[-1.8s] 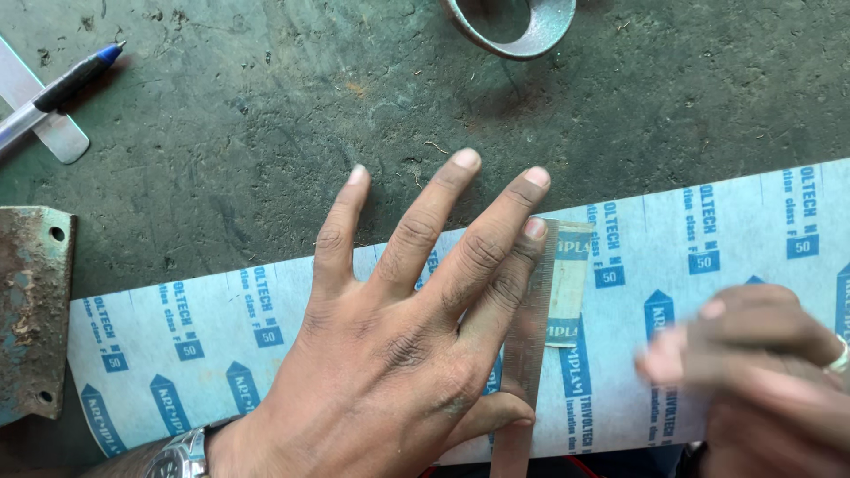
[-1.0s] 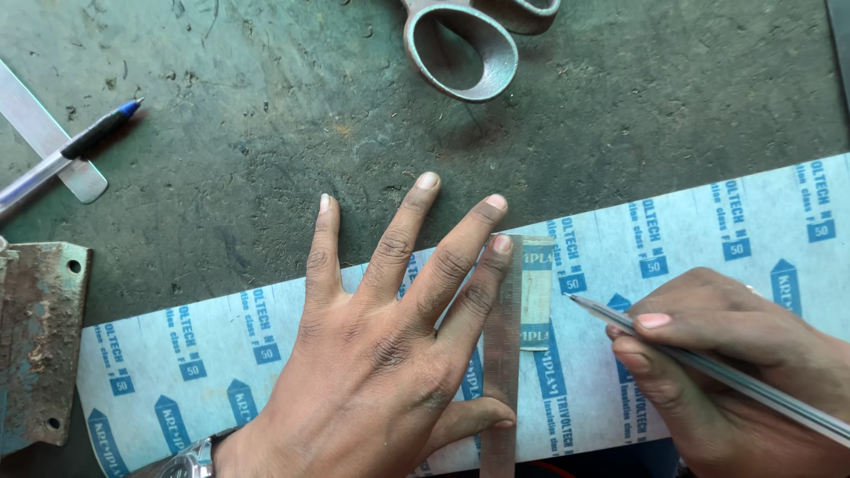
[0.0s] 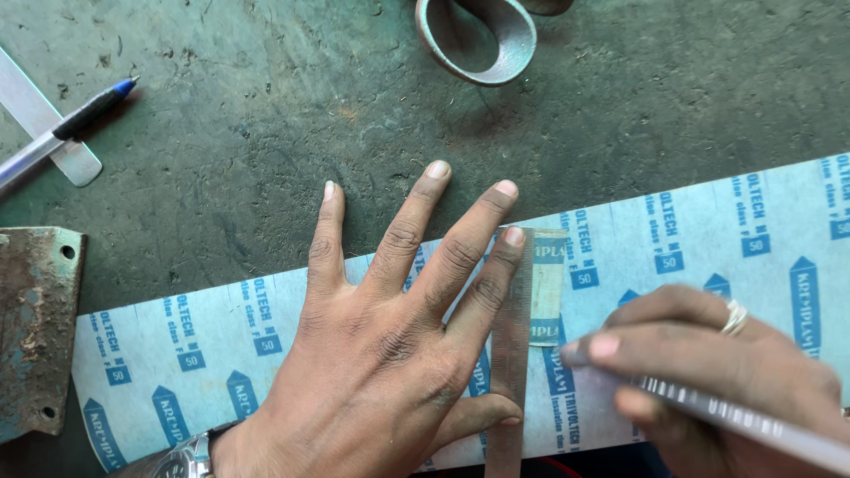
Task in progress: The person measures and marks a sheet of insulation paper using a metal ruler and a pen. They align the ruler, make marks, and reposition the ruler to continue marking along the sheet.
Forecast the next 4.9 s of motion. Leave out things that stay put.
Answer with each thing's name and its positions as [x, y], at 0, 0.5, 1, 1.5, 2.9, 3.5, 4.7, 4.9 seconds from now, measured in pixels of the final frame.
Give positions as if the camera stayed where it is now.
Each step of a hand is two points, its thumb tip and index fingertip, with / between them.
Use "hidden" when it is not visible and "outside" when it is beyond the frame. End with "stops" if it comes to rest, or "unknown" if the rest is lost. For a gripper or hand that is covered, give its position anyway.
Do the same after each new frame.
translucent grey ballpoint pen: [717, 412] [693, 404] [672, 419] [666, 420] [666, 421] [663, 422] [651, 432] [650, 432]
left hand: [515, 440]/[510, 244] [519, 446]/[512, 254] [521, 448]/[510, 258] [520, 447]/[512, 260] [514, 455]/[509, 262] stops
right hand: [612, 376]/[596, 327] [581, 377]/[571, 340] [569, 382]/[561, 343] [570, 384]/[561, 348] [572, 391]/[564, 354] [571, 392]/[562, 355] [566, 405]/[553, 365] [565, 406]/[552, 365]

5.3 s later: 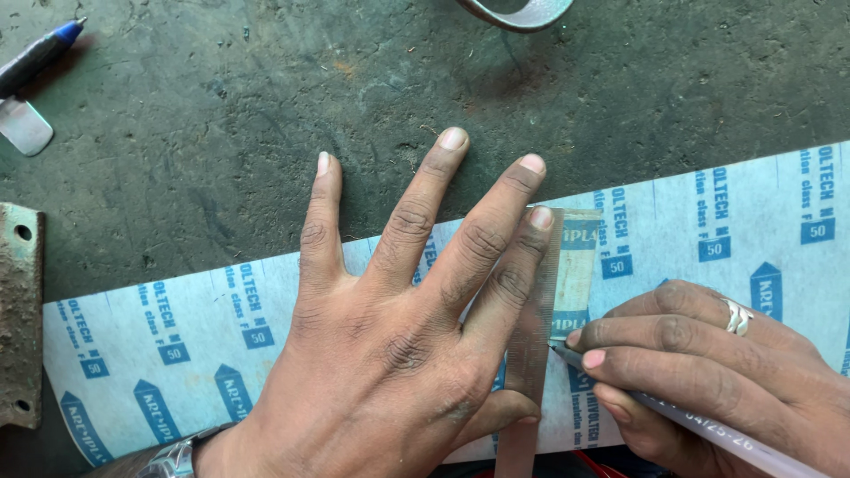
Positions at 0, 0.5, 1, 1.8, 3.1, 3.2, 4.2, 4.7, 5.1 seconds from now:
translucent grey ballpoint pen: [691, 420] [688, 423] [683, 424] [727, 427] [719, 424] [719, 424] [713, 431] stops
right hand: [589, 386]/[581, 345] [586, 387]/[579, 348] [580, 387]/[575, 345] [640, 395]/[618, 346] [579, 380]/[577, 338] [579, 382]/[577, 340] [577, 389]/[573, 341] [577, 389]/[574, 342] [578, 389]/[572, 349]

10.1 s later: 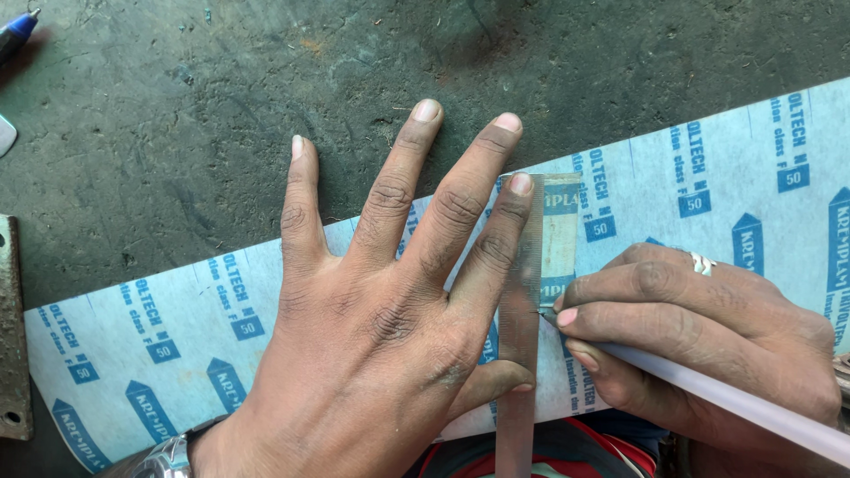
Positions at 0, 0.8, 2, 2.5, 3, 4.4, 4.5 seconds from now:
translucent grey ballpoint pen: [704, 388] [704, 389] [703, 392] [705, 393] [703, 390] [683, 336] [672, 319]
right hand: [566, 350]/[558, 310] [570, 351]/[561, 311] [566, 355]/[558, 311] [565, 357]/[556, 312] [566, 356]/[555, 309] [612, 326]/[630, 283] [577, 308]/[612, 256]

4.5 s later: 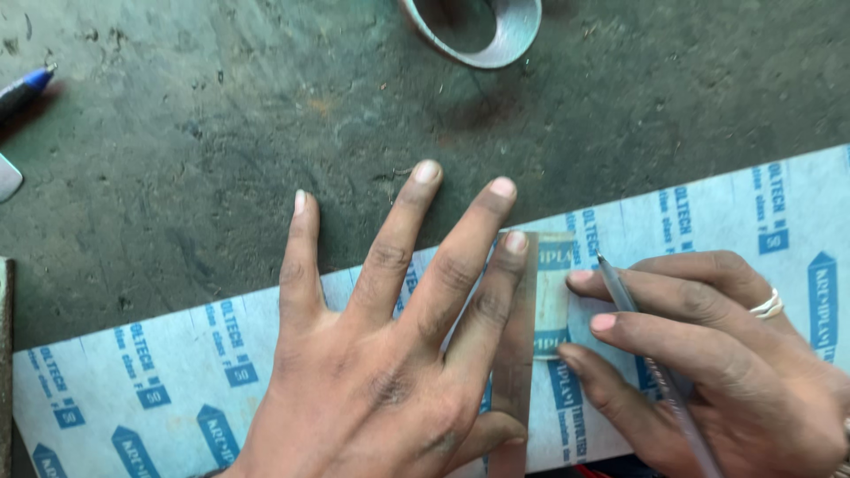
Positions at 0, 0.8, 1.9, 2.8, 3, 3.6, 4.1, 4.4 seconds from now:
steel ruler: [513, 368] [516, 361] [513, 363] [520, 387] [525, 399] [501, 386] [478, 401] [476, 410]
small folded insulation paper piece: [551, 296] [556, 295] [554, 298] [578, 309] [577, 310] [576, 229] [519, 335] [521, 343]
translucent grey ballpoint pen: [660, 370] [635, 356] [634, 351] [651, 319] [659, 295] [783, 136] [690, 254] [691, 271]
left hand: [518, 441]/[509, 248] [535, 415]/[512, 252] [535, 438]/[512, 248] [518, 422]/[539, 237] [516, 421]/[564, 243] [495, 273]/[504, 114] [475, 294]/[489, 230] [475, 302]/[482, 266]
right hand: [569, 352]/[602, 307] [553, 358]/[584, 299] [550, 353]/[583, 297] [561, 319]/[606, 252] [582, 265]/[614, 226] [595, 170]/[629, 111] [545, 286]/[575, 230] [547, 295]/[571, 242]

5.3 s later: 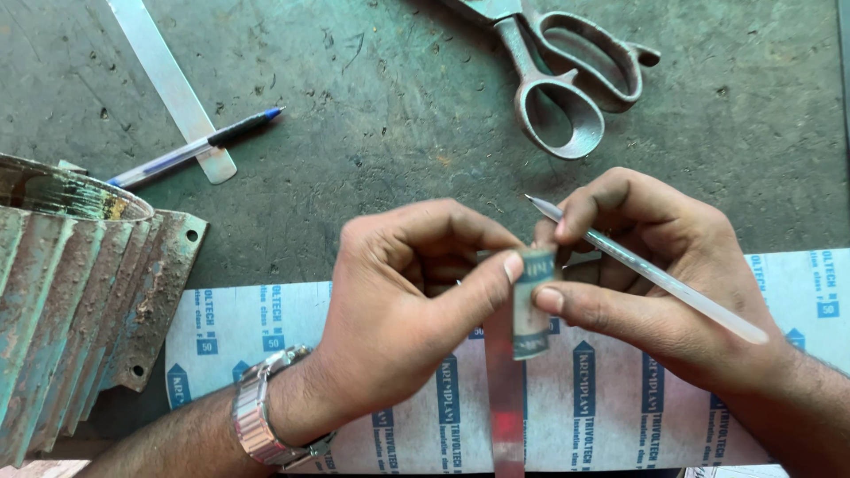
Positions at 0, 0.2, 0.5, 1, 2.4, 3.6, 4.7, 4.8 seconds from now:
steel ruler: [503, 377] [501, 369] [500, 366] [503, 363] [512, 358] [513, 370] stops
small folded insulation paper piece: [533, 304] [525, 287] [531, 280] [534, 280] [539, 251] [538, 289] [532, 290] [531, 290]
translucent grey ballpoint pen: [647, 270] [624, 266] [653, 299] [646, 294] [611, 352] [660, 311] stops
left hand: [513, 267]/[517, 258] [501, 252]/[507, 244] [497, 252]/[504, 242] [506, 250]/[512, 234] [497, 233]/[522, 212] [516, 267]/[519, 239] [508, 264]/[510, 243] [509, 264]/[510, 243]
right hand: [549, 297]/[563, 246] [541, 314]/[538, 241] [543, 335]/[543, 284] [536, 333]/[526, 274] [541, 305]/[550, 271] [558, 279]/[559, 275] [542, 292]/[555, 288] [542, 294]/[556, 289]

